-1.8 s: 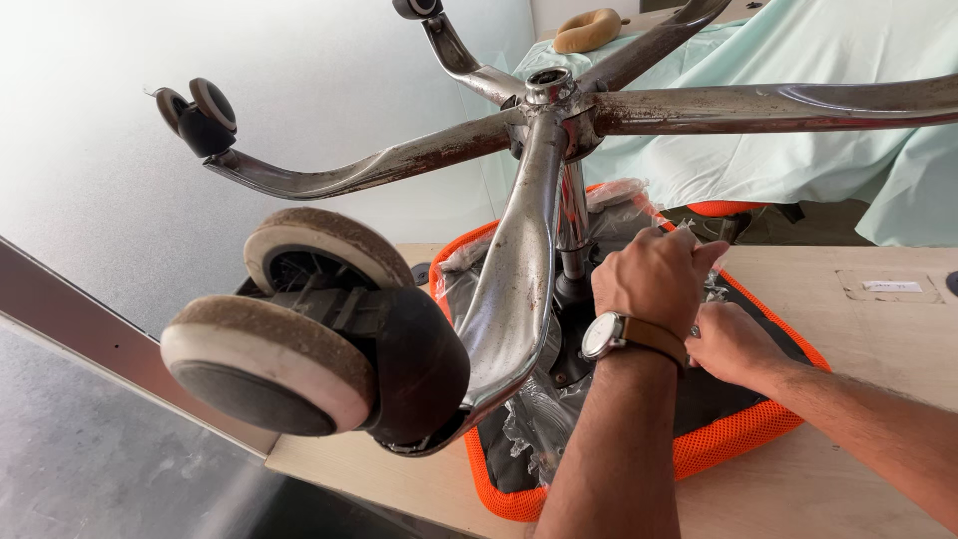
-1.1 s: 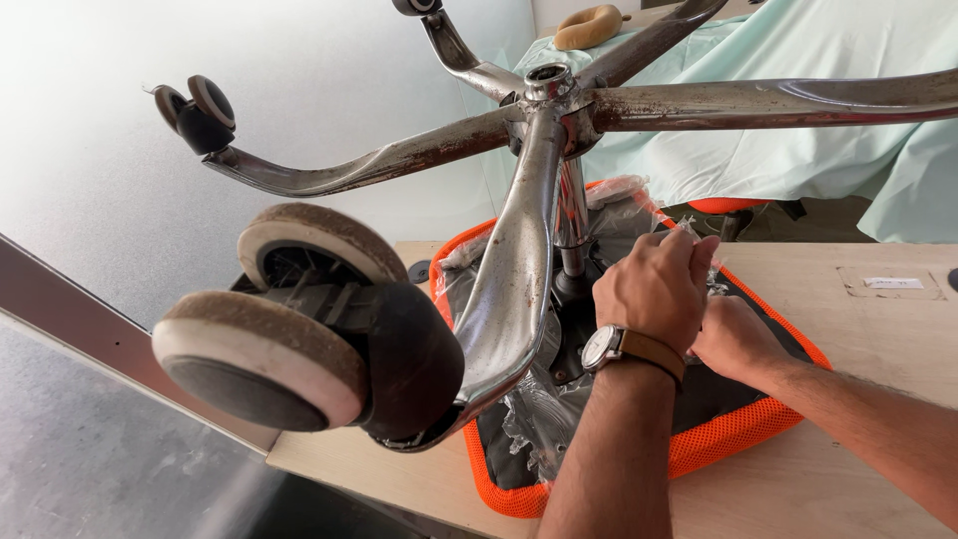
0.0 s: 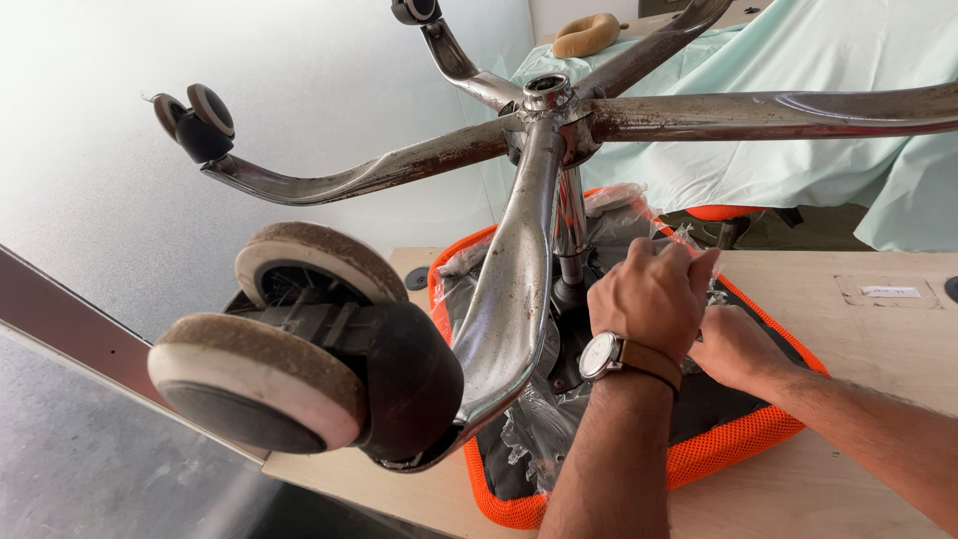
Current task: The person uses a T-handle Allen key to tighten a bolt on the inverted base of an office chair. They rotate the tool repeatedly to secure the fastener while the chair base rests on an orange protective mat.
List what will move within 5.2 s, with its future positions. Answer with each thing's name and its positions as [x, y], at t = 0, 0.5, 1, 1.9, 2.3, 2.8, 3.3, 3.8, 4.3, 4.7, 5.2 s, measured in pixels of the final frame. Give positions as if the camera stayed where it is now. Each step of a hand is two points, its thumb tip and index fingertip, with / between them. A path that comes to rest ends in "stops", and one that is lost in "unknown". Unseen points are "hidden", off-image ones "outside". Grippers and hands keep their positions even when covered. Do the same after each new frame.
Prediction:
black-handled driver tool with silver cap: [690, 260] [699, 265] [694, 267] hidden hidden [673, 259] [688, 261] [698, 270] [712, 280] [700, 273] [684, 264]
left hand: [715, 254]/[682, 268] [721, 258]/[702, 260] [713, 271]/[699, 250] [716, 260]/[694, 244] [708, 258]/[676, 267] [701, 256]/[676, 267] [711, 278]/[684, 250] [717, 274]/[711, 230] [723, 282]/[697, 227] [696, 261]/[672, 270] [705, 269]/[666, 280]
right hand: [680, 339]/[695, 339] [681, 336]/[691, 339] [683, 338]/[694, 339] [684, 333]/[688, 334] [677, 333]/[693, 337] [674, 334]/[685, 339] [670, 332]/[688, 340] [686, 336]/[691, 335] [675, 336]/[677, 320] [674, 337]/[688, 329] [674, 331]/[693, 335]

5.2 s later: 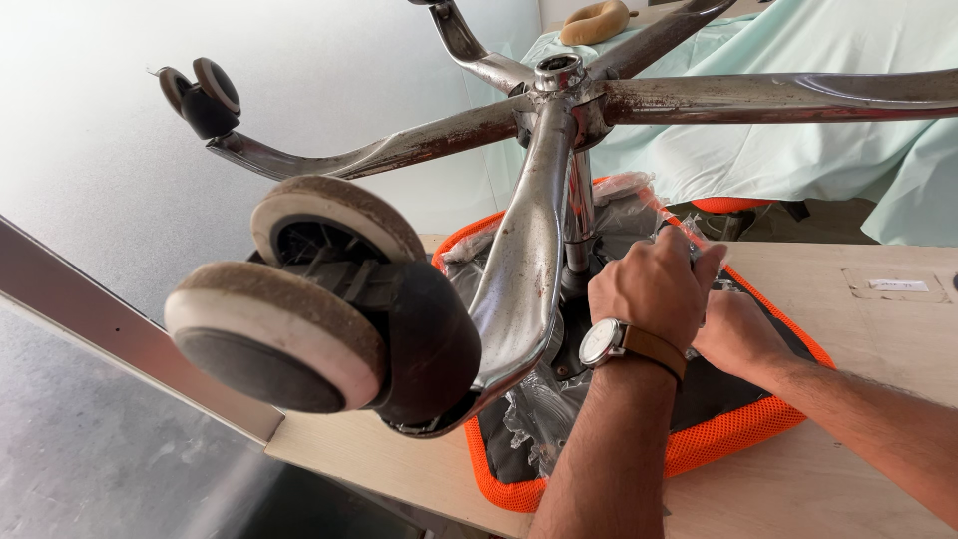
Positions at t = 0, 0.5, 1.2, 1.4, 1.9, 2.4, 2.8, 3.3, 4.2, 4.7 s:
black-handled driver tool with silver cap: [693, 255] [705, 261] [723, 270] [728, 273] [720, 269] [719, 263] [699, 263] [671, 257] [678, 256] [724, 250]
left hand: [715, 260]/[674, 271] [727, 250]/[686, 264] [726, 261]/[689, 263] [757, 272]/[751, 249] [744, 268]/[737, 233] [744, 260]/[713, 226] [734, 254]/[692, 257] [703, 239]/[672, 248] [728, 239]/[714, 240] [745, 276]/[706, 244]
right hand: [678, 325]/[698, 329] [680, 328]/[698, 326] [681, 330]/[695, 331] [683, 331]/[696, 331] [684, 334]/[686, 311] [678, 327]/[686, 321] stops

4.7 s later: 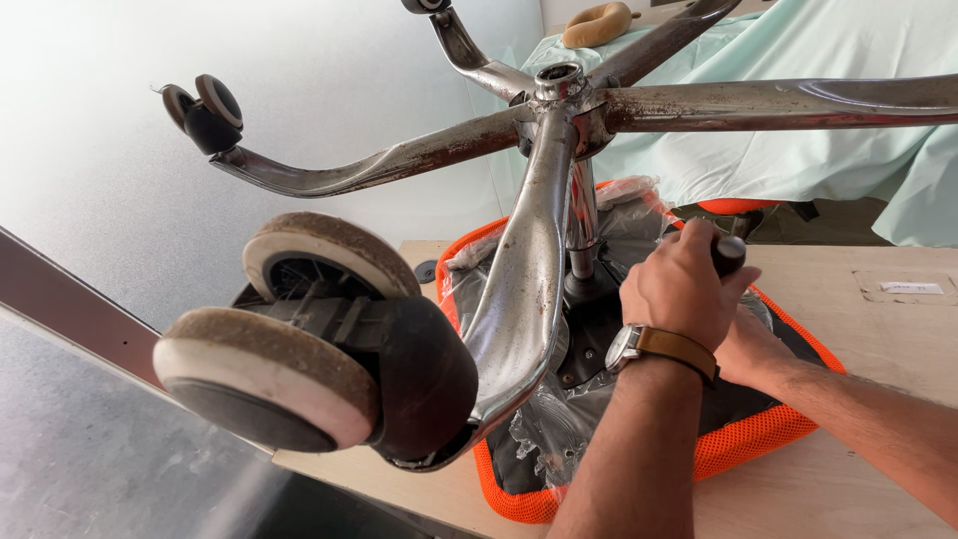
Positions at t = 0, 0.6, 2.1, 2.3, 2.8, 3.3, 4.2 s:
black-handled driver tool with silver cap: [726, 256] [677, 257] [652, 274] stops
left hand: [749, 281]/[708, 249] [720, 242]/[703, 250] [676, 269]/[659, 262] stops
right hand: [681, 338]/[692, 327] [665, 336]/[682, 325] [689, 333]/[680, 315] [676, 343]/[688, 313] [696, 331]/[690, 318] [691, 340]/[694, 323] [704, 329]/[701, 320]

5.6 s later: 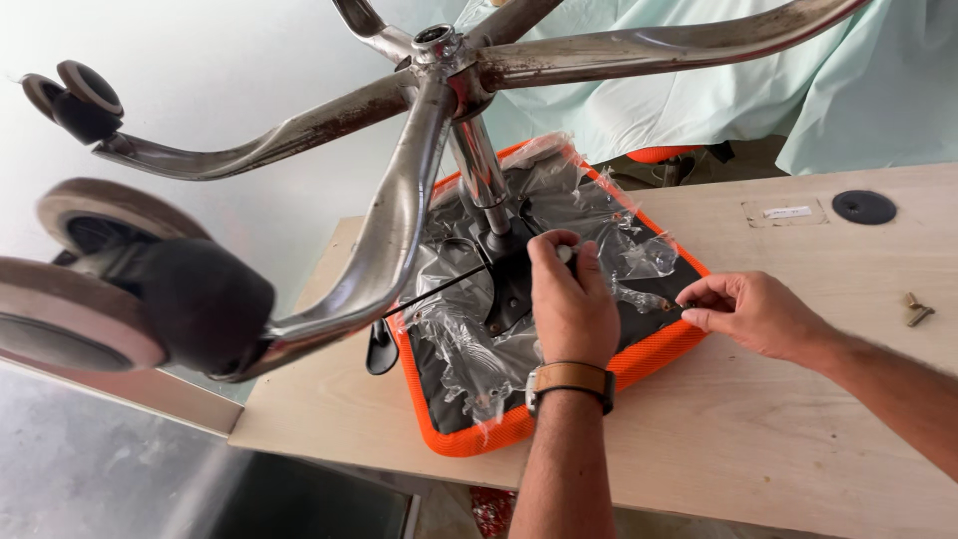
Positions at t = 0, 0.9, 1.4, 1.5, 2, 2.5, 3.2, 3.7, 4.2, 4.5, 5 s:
black-handled driver tool with silver cap: [566, 258] [587, 249] [579, 261] [579, 260] [577, 259] [608, 243] [681, 202] [690, 200] [686, 200] [683, 200] [708, 213]
small metal bolt: [684, 307] [701, 320] [698, 320] [698, 322] [697, 324] [690, 321] hidden hidden hidden hidden hidden
left hand: [587, 239]/[570, 238] [610, 236]/[592, 240] [601, 248]/[584, 251] [601, 247]/[581, 249] [600, 248]/[582, 250] [631, 225]/[611, 223] [711, 193]/[688, 188] [721, 190]/[692, 185] [733, 183]/[726, 159] [708, 193]/[671, 147] [734, 203]/[716, 174]
right hand: [687, 315]/[680, 303] [704, 317]/[695, 314] [702, 316]/[694, 310] [704, 319]/[693, 312] [701, 318]/[691, 312] [691, 325]/[691, 313] [696, 322]/[695, 313] [694, 326]/[698, 321] [701, 322]/[696, 319] [698, 324]/[691, 319] [705, 315]/[707, 316]

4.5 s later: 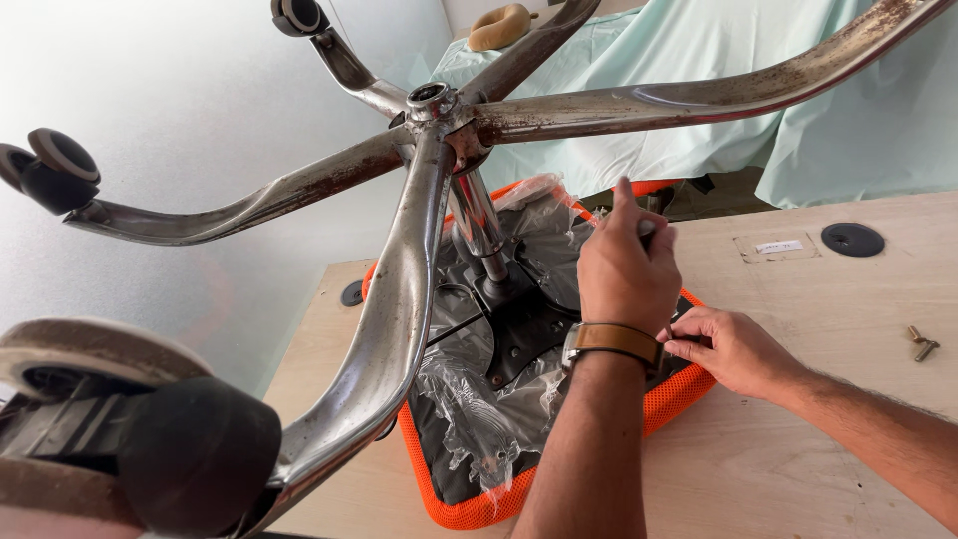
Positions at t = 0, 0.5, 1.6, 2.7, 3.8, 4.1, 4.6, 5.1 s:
black-handled driver tool with silver cap: [645, 232] [669, 245] [680, 246] [691, 259] [674, 244] [699, 249] [692, 248] [688, 246]
left hand: [668, 226]/[631, 180] [693, 236]/[675, 206] [701, 242]/[684, 227] [710, 243]/[681, 244] [711, 227]/[670, 243] [736, 255]/[737, 211] [721, 256]/[717, 203] [718, 241]/[711, 216]
right hand: [671, 347]/[664, 342] [677, 338]/[679, 338] [673, 343]/[675, 344] [681, 345]/[694, 345] [675, 339]/[686, 343] [668, 337]/[677, 335] stops

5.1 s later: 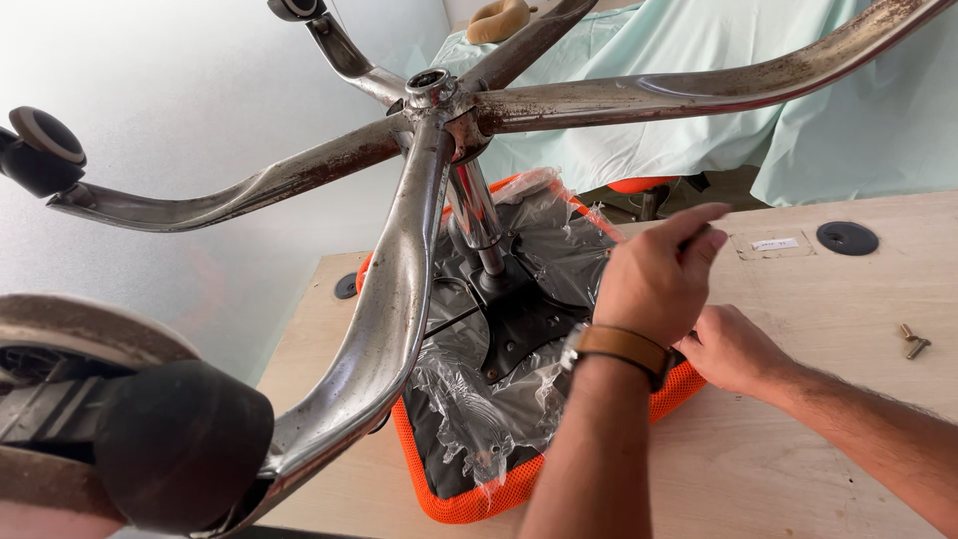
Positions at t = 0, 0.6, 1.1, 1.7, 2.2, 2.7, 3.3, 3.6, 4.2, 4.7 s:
black-handled driver tool with silver cap: [692, 241] [671, 240] [714, 257] [695, 253] [709, 249] [710, 246] [712, 243] [723, 220] [704, 237] [690, 249]
left hand: [722, 236]/[716, 211] [709, 236]/[683, 233] [740, 242]/[704, 246] [738, 244]/[687, 243] [737, 267]/[696, 234] [735, 280]/[740, 187] [742, 237]/[725, 210] [731, 208]/[720, 185] [720, 249]/[721, 204] [725, 225]/[678, 253]
right hand: [672, 330]/[674, 330] [670, 333]/[683, 338] [673, 341]/[686, 329] [676, 355]/[684, 348] [665, 340]/[668, 337] [659, 342]/[665, 336] [673, 342]/[681, 336] [673, 335]/[673, 321] [668, 339]/[670, 331] [688, 350]/[692, 347]

